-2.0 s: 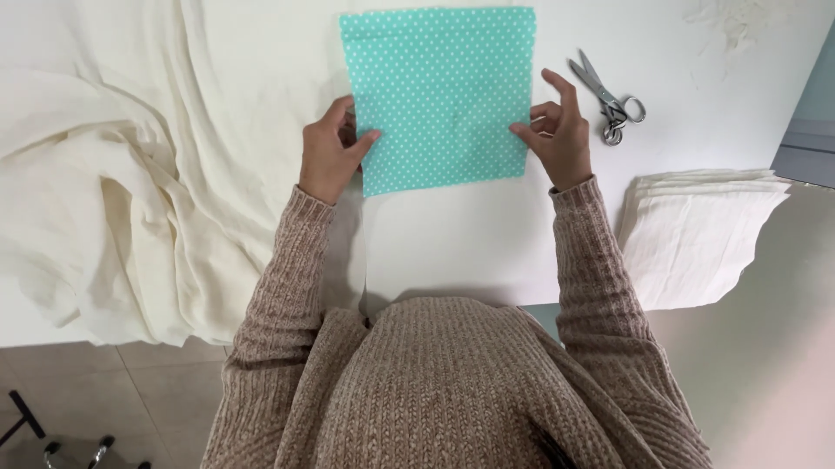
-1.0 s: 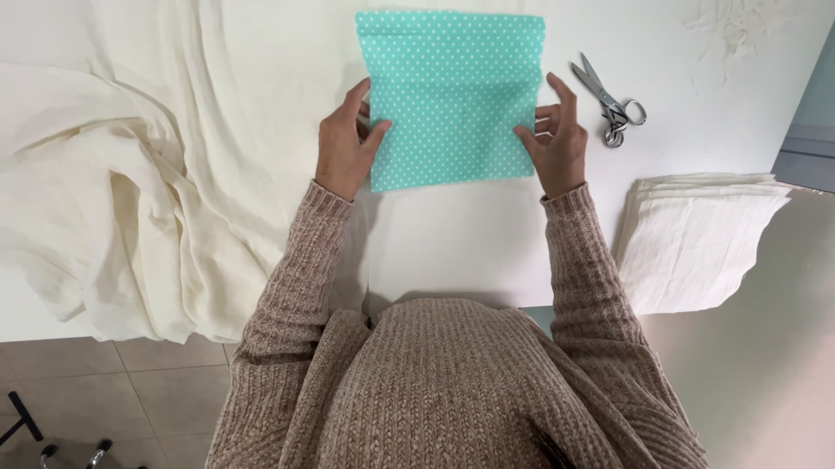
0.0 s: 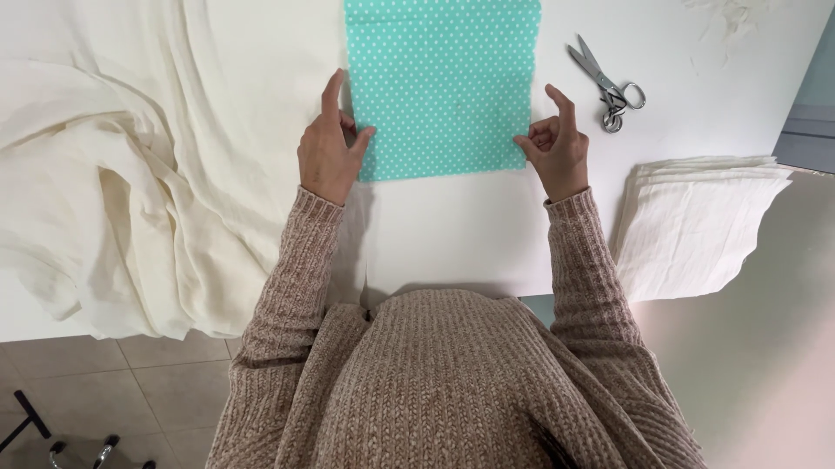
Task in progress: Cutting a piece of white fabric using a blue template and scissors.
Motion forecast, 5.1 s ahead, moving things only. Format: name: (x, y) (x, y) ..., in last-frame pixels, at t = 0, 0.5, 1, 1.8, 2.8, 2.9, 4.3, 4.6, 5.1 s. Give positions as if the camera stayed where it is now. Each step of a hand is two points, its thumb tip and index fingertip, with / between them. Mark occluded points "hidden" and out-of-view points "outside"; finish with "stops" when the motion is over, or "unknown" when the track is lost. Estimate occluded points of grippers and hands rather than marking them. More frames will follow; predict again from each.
metal scissors: (608, 86) (608, 86) (608, 86) (608, 86) (611, 110) (616, 104) (373, 222) (368, 211) (367, 209)
left hand: (369, 132)/(338, 72) (378, 54)/outside (355, 35)/outside (342, 33)/outside (342, 209)/(344, 190) (346, 214)/(348, 190) (339, 232)/(339, 208) stops
right hand: (517, 140)/(547, 88) (526, 63)/(564, 12) (526, 10)/outside (411, 86)/(425, 22) (612, 129)/(628, 124) (612, 125)/(629, 117) (350, 241)/(361, 250) (341, 226)/(354, 244) (340, 226)/(355, 246)

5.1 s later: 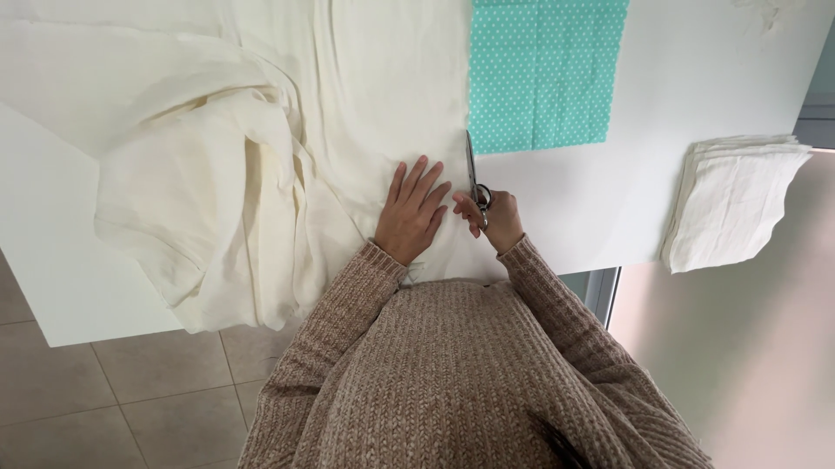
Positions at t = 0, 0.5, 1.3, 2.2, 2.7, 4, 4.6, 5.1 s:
metal scissors: (474, 181) (474, 167) (476, 136) (477, 104) (477, 90) (480, 39) (489, 46) (687, 39)
left hand: (447, 202)/(449, 180) (447, 201)/(449, 179) (448, 200)/(449, 179) (447, 199)/(449, 178) (447, 200)/(450, 179) (446, 203)/(448, 182) (450, 202)/(453, 179) (557, 122)/(568, 67)
right hand: (452, 197)/(464, 217) (452, 179)/(464, 203) (455, 149)/(462, 174) (462, 116)/(464, 141) (458, 103)/(463, 129) (456, 51)/(464, 89) (463, 56)/(466, 92) (669, 77)/(671, 68)

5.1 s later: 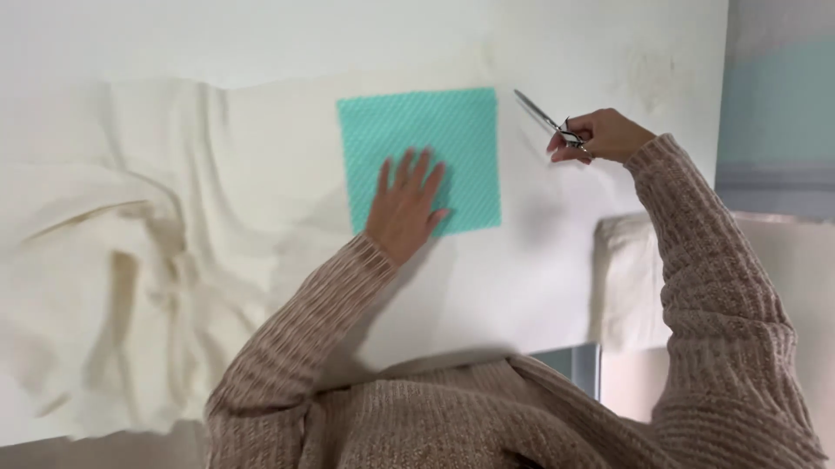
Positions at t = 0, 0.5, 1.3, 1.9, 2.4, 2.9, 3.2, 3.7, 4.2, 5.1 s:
metal scissors: (557, 128) (553, 89) (553, 84) (543, 83) (528, 85) (511, 78) (513, 84) (506, 81) (498, 81) (490, 82)
left hand: (445, 210)/(441, 162) (493, 148)/(485, 99) (492, 148)/(481, 99) (492, 149)/(480, 99) (485, 140)/(478, 95) (484, 140)/(478, 95) (480, 132)/(464, 96) (479, 135)/(462, 99) (479, 138)/(462, 99) (478, 140)/(463, 105)
right hand: (555, 160)/(560, 151) (565, 120)/(558, 108) (576, 100)/(579, 91) (566, 102)/(566, 92) (553, 107)/(551, 96) (533, 113)/(543, 83) (535, 118)/(546, 88) (525, 116)/(540, 83) (520, 117)/(532, 82) (511, 117)/(524, 85)

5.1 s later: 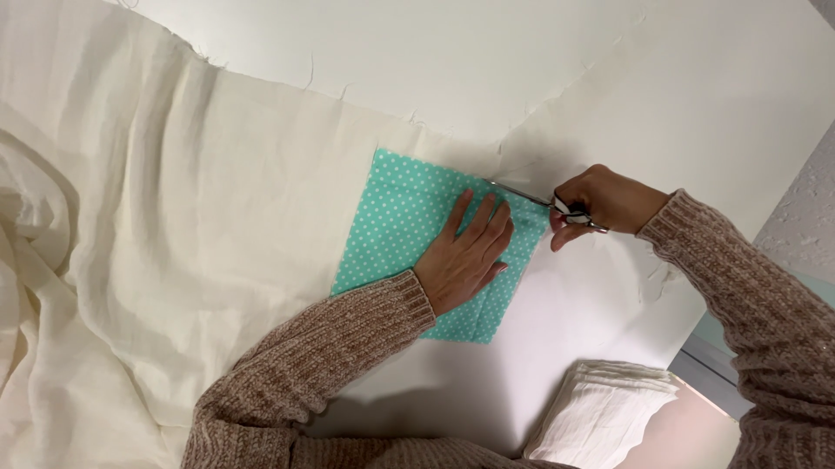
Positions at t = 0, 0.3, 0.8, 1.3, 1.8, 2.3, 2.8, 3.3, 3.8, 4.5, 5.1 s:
metal scissors: (548, 203) (540, 201) (531, 198) (523, 194) (519, 193) (506, 190) (490, 188) (481, 185) (476, 182) (466, 177) (458, 171)
left hand: (504, 258)/(509, 217) (504, 258)/(507, 217) (501, 258)/(506, 217) (483, 265)/(478, 211) (456, 235)/(440, 181) (451, 234)/(438, 178) (452, 233)/(434, 179) stops
right hand: (553, 257)/(583, 231) (545, 253)/(577, 225) (543, 247)/(561, 227) (530, 243)/(543, 218) (528, 248)/(556, 219) (517, 248)/(542, 218) (498, 246)/(519, 212) (490, 241)/(515, 209) (483, 243)/(515, 199) (470, 234)/(502, 198) (467, 223)/(496, 191)

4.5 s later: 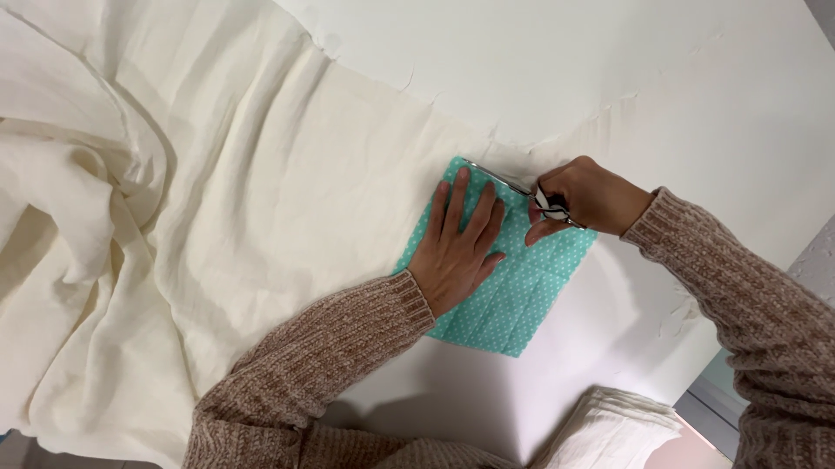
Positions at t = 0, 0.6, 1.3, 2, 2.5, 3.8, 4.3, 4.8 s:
turquoise polka-dot fabric template: (492, 259) (492, 259) (492, 259) (492, 259) (482, 262) (480, 339) (487, 377) (487, 377)
metal scissors: (531, 194) (525, 187) (518, 178) (734, 67) (651, 90) outside outside outside
narrow white fabric strip: (594, 128) (594, 128) (594, 128) (598, 127) (498, 65) (459, 157) hidden hidden
left hand: (504, 245)/(501, 194) (504, 245)/(502, 194) (504, 245)/(503, 197) (513, 256)/(508, 205) (505, 341)/(527, 296) (498, 420)/(528, 407) (390, 393)/(399, 380) (380, 432)/(381, 427)
right hand: (528, 248)/(564, 218) (526, 238)/(560, 211) (524, 221)/(549, 201) (740, 60)/(737, 58) (623, 122)/(635, 67) outside outside outside

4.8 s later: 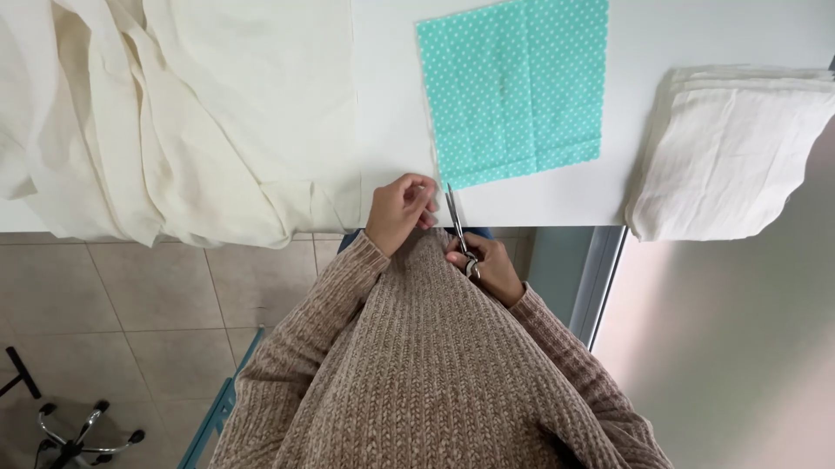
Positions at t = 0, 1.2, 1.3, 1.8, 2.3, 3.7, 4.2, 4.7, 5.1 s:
metal scissors: (462, 240) (449, 222) (449, 222) (446, 207) (446, 191) (445, 151) (442, 130) (436, 110) (431, 93)
left hand: (431, 188)/(434, 189) (435, 196)/(433, 200) (434, 197)/(432, 201) (434, 196)/(432, 198) (433, 200)/(429, 203) (430, 205)/(430, 204) stops
right hand: (442, 260)/(445, 256) (429, 232)/(439, 245) (430, 233)/(439, 248) (424, 218)/(438, 239) (426, 201)/(442, 227) (430, 170)/(443, 186) (426, 147)/(438, 169) (422, 123)/(435, 148) (416, 104)/(428, 134)

